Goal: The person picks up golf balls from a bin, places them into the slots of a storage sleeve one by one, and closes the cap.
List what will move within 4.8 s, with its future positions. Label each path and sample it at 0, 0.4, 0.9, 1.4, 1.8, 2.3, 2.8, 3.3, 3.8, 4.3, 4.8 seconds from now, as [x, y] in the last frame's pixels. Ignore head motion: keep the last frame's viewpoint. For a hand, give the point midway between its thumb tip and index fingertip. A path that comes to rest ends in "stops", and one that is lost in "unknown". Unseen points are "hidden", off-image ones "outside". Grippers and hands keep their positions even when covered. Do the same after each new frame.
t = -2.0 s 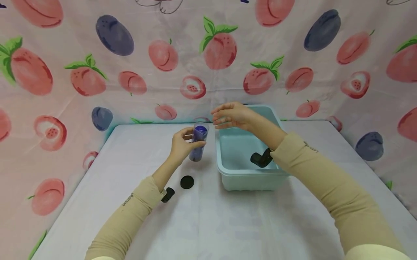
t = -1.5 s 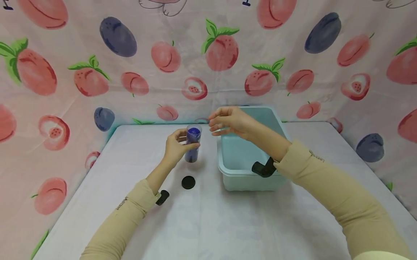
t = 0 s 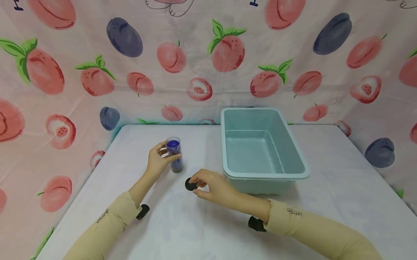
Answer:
round black cap: [192, 184] [192, 184] [192, 184] [192, 184] [192, 183] [191, 179] [192, 174] [189, 172] [187, 169] [179, 163] [175, 149]
right hand: [193, 187] [188, 184] [189, 182] [193, 182] [192, 184] [191, 180] [190, 175] [188, 173] [183, 171] [176, 165] [172, 150]

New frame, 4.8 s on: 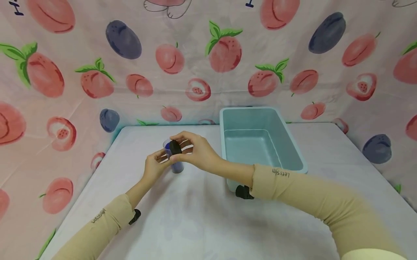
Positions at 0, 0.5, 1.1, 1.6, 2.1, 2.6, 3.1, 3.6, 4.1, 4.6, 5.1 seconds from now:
round black cap: [175, 148] [171, 133] [166, 132] [165, 132] [165, 137] [164, 140] [163, 141] [163, 142] [163, 143] [166, 142] [167, 142]
left hand: [174, 153] [174, 152] [171, 153] [171, 153] [170, 153] [170, 153] [170, 154] [171, 154] [171, 154] [171, 153] [167, 147]
right hand: [172, 149] [168, 136] [164, 134] [162, 135] [163, 140] [164, 143] [165, 145] [165, 146] [166, 146] [166, 144] [179, 143]

